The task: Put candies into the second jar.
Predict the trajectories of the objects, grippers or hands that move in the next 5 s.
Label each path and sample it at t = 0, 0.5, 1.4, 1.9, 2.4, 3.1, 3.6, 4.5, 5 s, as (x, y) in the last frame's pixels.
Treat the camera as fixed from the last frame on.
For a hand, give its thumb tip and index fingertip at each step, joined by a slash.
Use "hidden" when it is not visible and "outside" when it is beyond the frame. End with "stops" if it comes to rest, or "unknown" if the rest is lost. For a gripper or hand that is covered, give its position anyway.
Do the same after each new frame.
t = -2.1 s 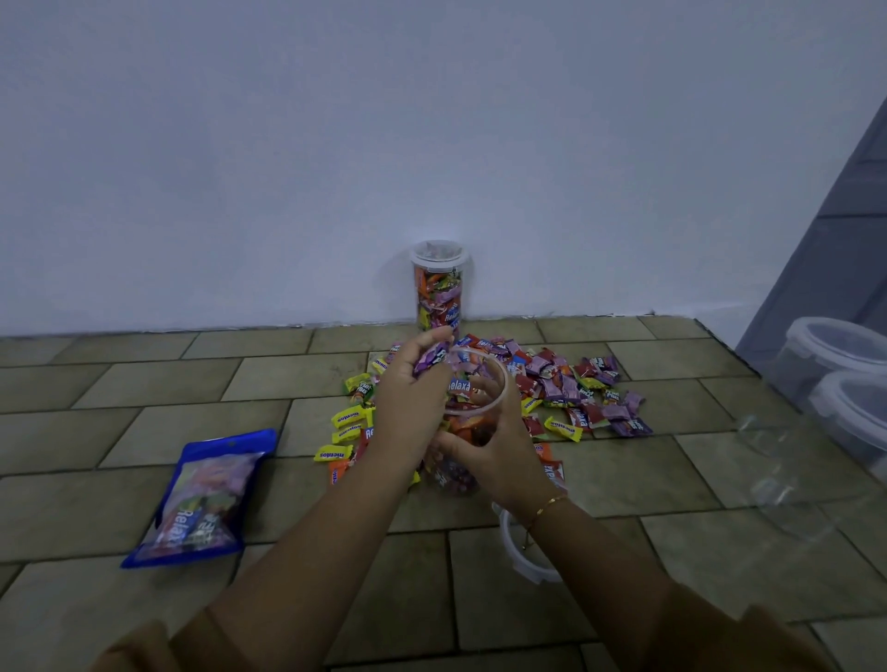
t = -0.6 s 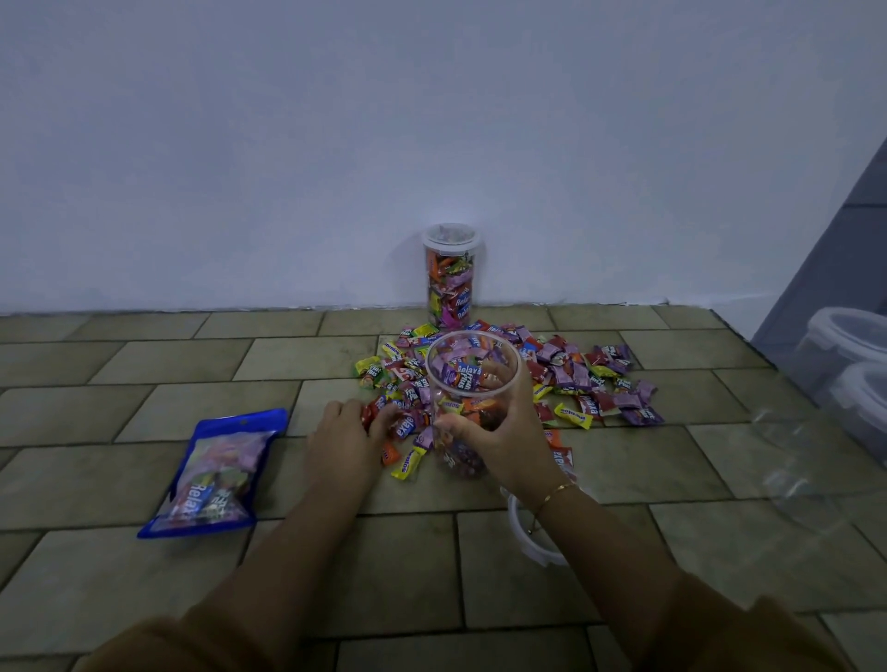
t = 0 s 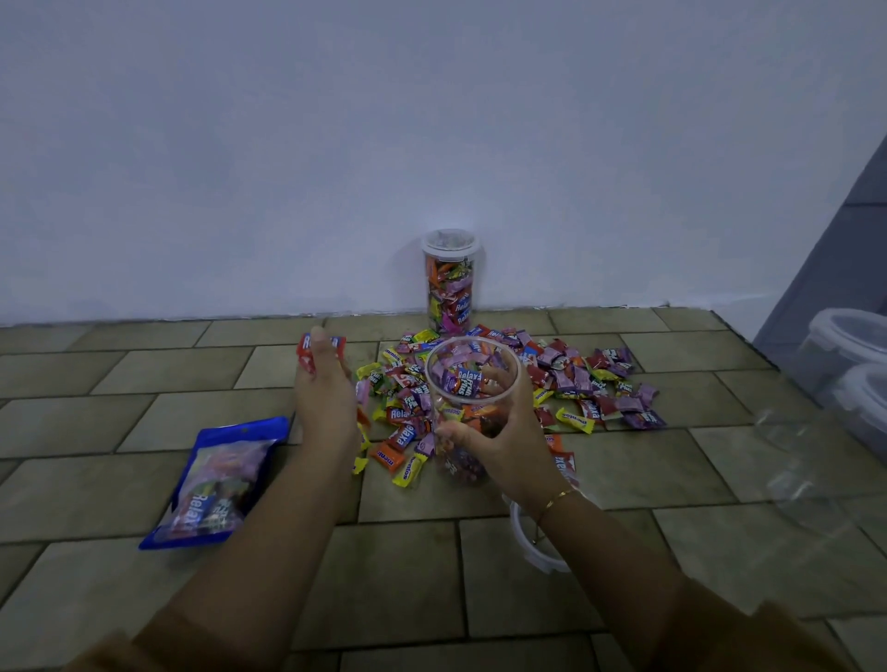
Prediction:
handful of mostly red candies: (322, 353) (384, 279) (437, 304) hidden hidden hidden hidden hidden hidden
handful of mostly yellow candies: hidden hidden hidden hidden hidden (392, 445) (361, 404) (449, 302) (464, 325)
left hand: (315, 329)/(344, 358) (371, 252)/(405, 283) (449, 281)/(459, 293) (448, 313)/(472, 317) (434, 449)/(412, 392) (405, 442)/(398, 425) (374, 398)/(380, 387) (466, 291)/(478, 274) (490, 315)/(498, 302)

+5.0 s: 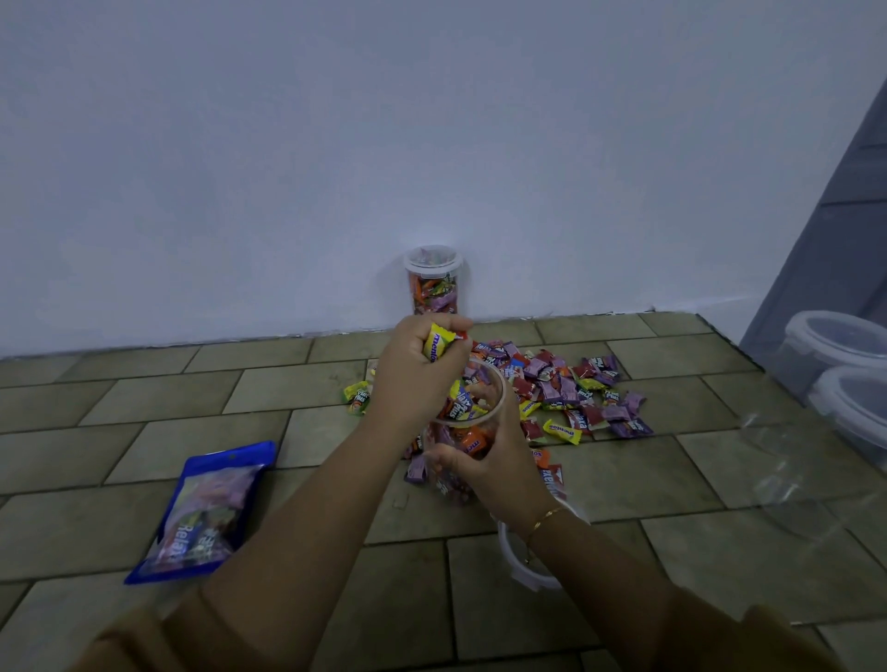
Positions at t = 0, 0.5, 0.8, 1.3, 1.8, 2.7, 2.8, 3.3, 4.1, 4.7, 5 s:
clear plastic jar: (462, 427) (462, 425) (463, 425) (459, 423) (475, 427) (473, 427) (475, 426) (476, 426) (475, 431) (487, 423) (492, 419)
handful of purple and maroon candies: hidden hidden hidden hidden (414, 431) (415, 289) (442, 296) (452, 342) hidden hidden hidden
left hand: (467, 334)/(473, 322) (476, 342)/(448, 359) (438, 312)/(445, 330) (417, 349)/(415, 361) (427, 444)/(420, 418) (423, 267)/(428, 280) (456, 278)/(461, 285) (488, 326)/(483, 337) (518, 426)/(486, 344) (527, 435)/(467, 339) (534, 433)/(468, 339)
right hand: (423, 448)/(479, 365) (425, 449)/(478, 365) (425, 450)/(481, 365) (426, 452)/(481, 367) (447, 451)/(500, 372) (436, 455)/(499, 371) (440, 453)/(498, 373) (436, 451)/(494, 373) (448, 458)/(497, 371) (562, 429)/(597, 391) (559, 421)/(573, 401)

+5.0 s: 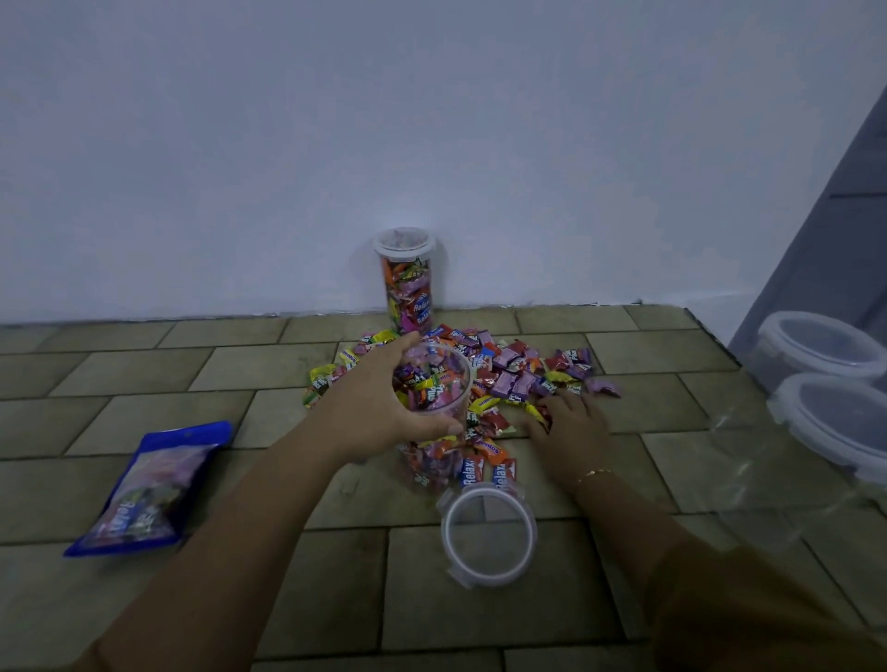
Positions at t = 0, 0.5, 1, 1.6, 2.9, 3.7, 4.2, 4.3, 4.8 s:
clear plastic jar: (432, 412) (434, 409) (437, 410) (430, 412) (398, 415) stops
handful of red, yellow and purple candies: (546, 413) (557, 414) (511, 302) (429, 371) hidden hidden hidden hidden hidden
handful of orange and red candies: (485, 464) (485, 464) (485, 464) hidden (479, 466) (468, 365) (385, 345) (388, 351) hidden
left hand: (467, 429)/(420, 328) (471, 427)/(412, 339) (469, 419)/(414, 344) (453, 411)/(422, 349) (427, 430)/(392, 354) (423, 431)/(386, 356) (419, 422)/(386, 348) (418, 422)/(389, 349) (412, 413)/(391, 358)
right hand: (522, 415)/(541, 394) (559, 418)/(547, 406) (492, 303)/(494, 280) (415, 362)/(409, 359) (445, 484)/(460, 432) (473, 338)/(478, 329) (380, 332)/(378, 327) (381, 339)/(381, 334) (364, 361)/(363, 348)

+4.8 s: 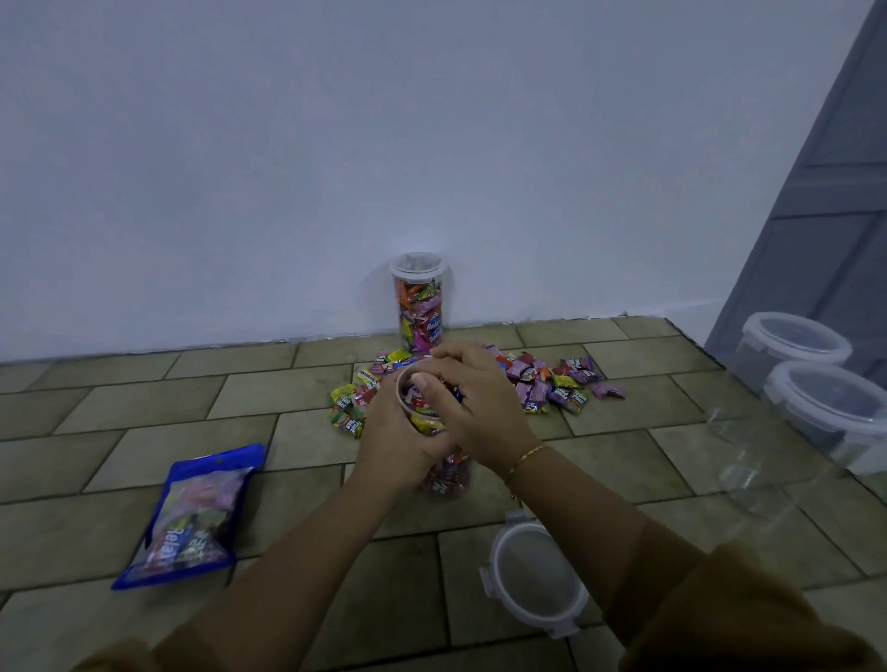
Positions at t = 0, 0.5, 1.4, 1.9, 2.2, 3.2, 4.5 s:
orange wrapped candy: hidden hidden (355, 481) (408, 343) (434, 381) hidden hidden
blue and red wrapped candy: (552, 486) (552, 486) (549, 485) (497, 365) hidden hidden hidden
handful of yellow and pink candies: hidden hidden hidden hidden hidden (383, 426) (380, 343)
handful of orange and red candies: hidden hidden hidden hidden hidden (485, 419) (491, 348)
left hand: (460, 417)/(431, 370) (480, 436)/(441, 365) (363, 480)/(362, 462) (399, 338)/(394, 323) (413, 347)/(416, 341) (412, 465)/(408, 426) (394, 346)/(391, 320)
right hand: (422, 369)/(411, 360) (428, 364)/(421, 342) (544, 487)/(541, 470) (495, 341)/(489, 327) (496, 343)/(485, 336) (469, 442)/(456, 405) (490, 341)/(473, 320)

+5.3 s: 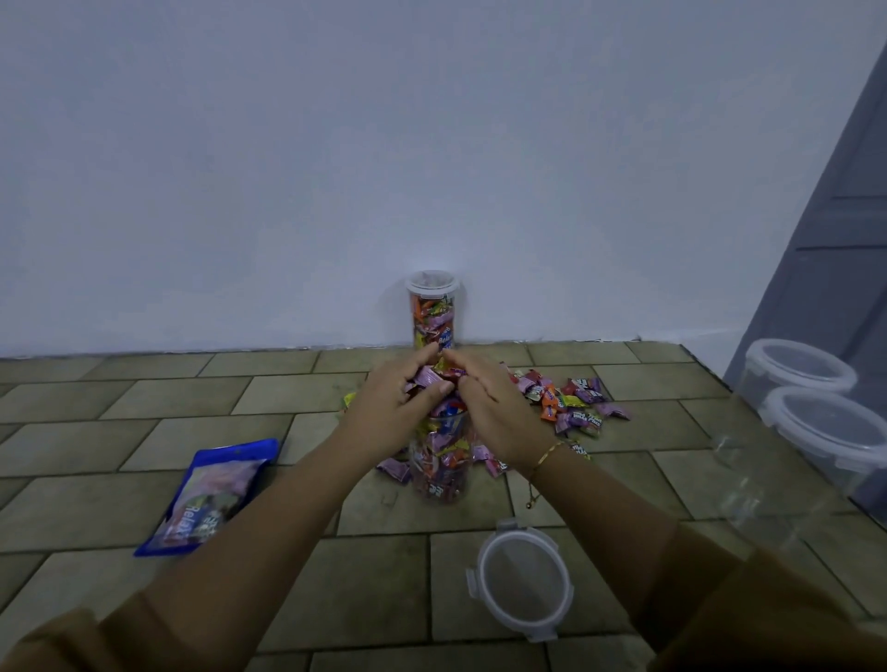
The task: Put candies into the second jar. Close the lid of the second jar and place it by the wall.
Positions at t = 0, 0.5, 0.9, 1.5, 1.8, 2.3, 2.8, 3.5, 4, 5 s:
few pink and yellow candies: hidden hidden hidden hidden hidden hidden (393, 466) (395, 466) (365, 388) hidden
few pink and maroon candies: hidden hidden hidden hidden hidden hidden (505, 460) (505, 461) (503, 368) hidden
left hand: (451, 377)/(443, 340) (428, 362)/(439, 327) (419, 368)/(438, 337) (444, 383)/(445, 372) (437, 392)/(441, 314) (447, 376)/(444, 343) (406, 359)/(403, 346) (399, 471)/(407, 449) (382, 379)/(376, 370) (459, 549)/(452, 553)
right hand: (457, 374)/(433, 349) (469, 383)/(454, 335) (474, 373)/(454, 332) (452, 384)/(434, 337) (458, 389)/(441, 313) (448, 387)/(437, 341) (506, 373)/(504, 350) (506, 464)/(497, 449) (490, 367)/(485, 347) (546, 520)/(547, 506)

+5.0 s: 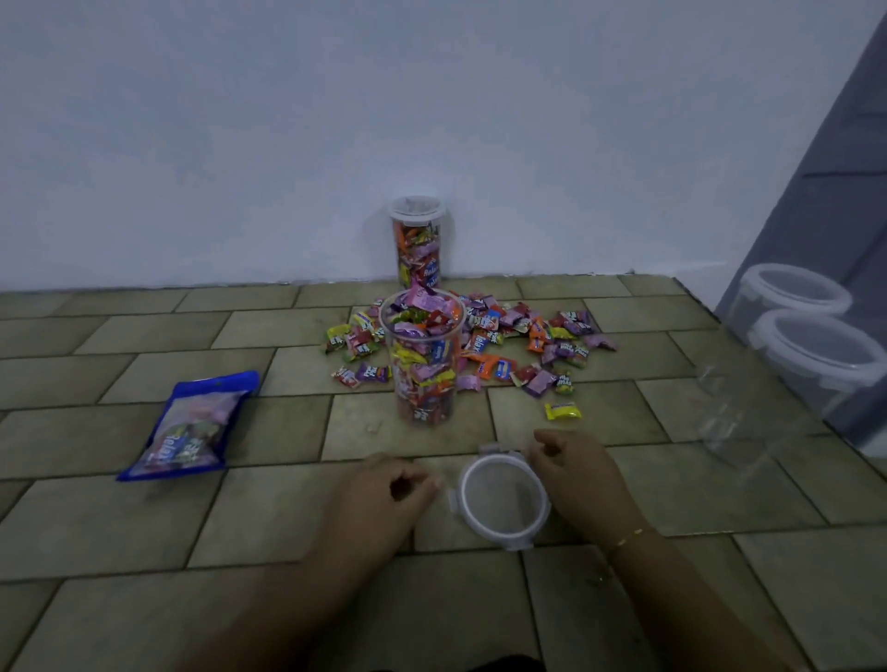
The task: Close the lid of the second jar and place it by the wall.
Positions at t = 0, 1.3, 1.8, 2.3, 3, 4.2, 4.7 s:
round clip-on lid: (502, 496) (432, 283) (423, 299) (421, 305) (422, 306) (425, 306) (432, 300)
left hand: (440, 470)/(434, 474) (383, 302)/(384, 297) (383, 317)/(386, 312) (376, 334)/(376, 327) (388, 373)/(382, 318) (402, 376)/(380, 323) (460, 328)/(420, 255)
right hand: (527, 443)/(529, 431) (433, 323)/(448, 292) (430, 338)/(436, 307) (431, 343)/(431, 308) (434, 341)/(434, 309) (436, 334)/(468, 284) (438, 327)/(468, 277)

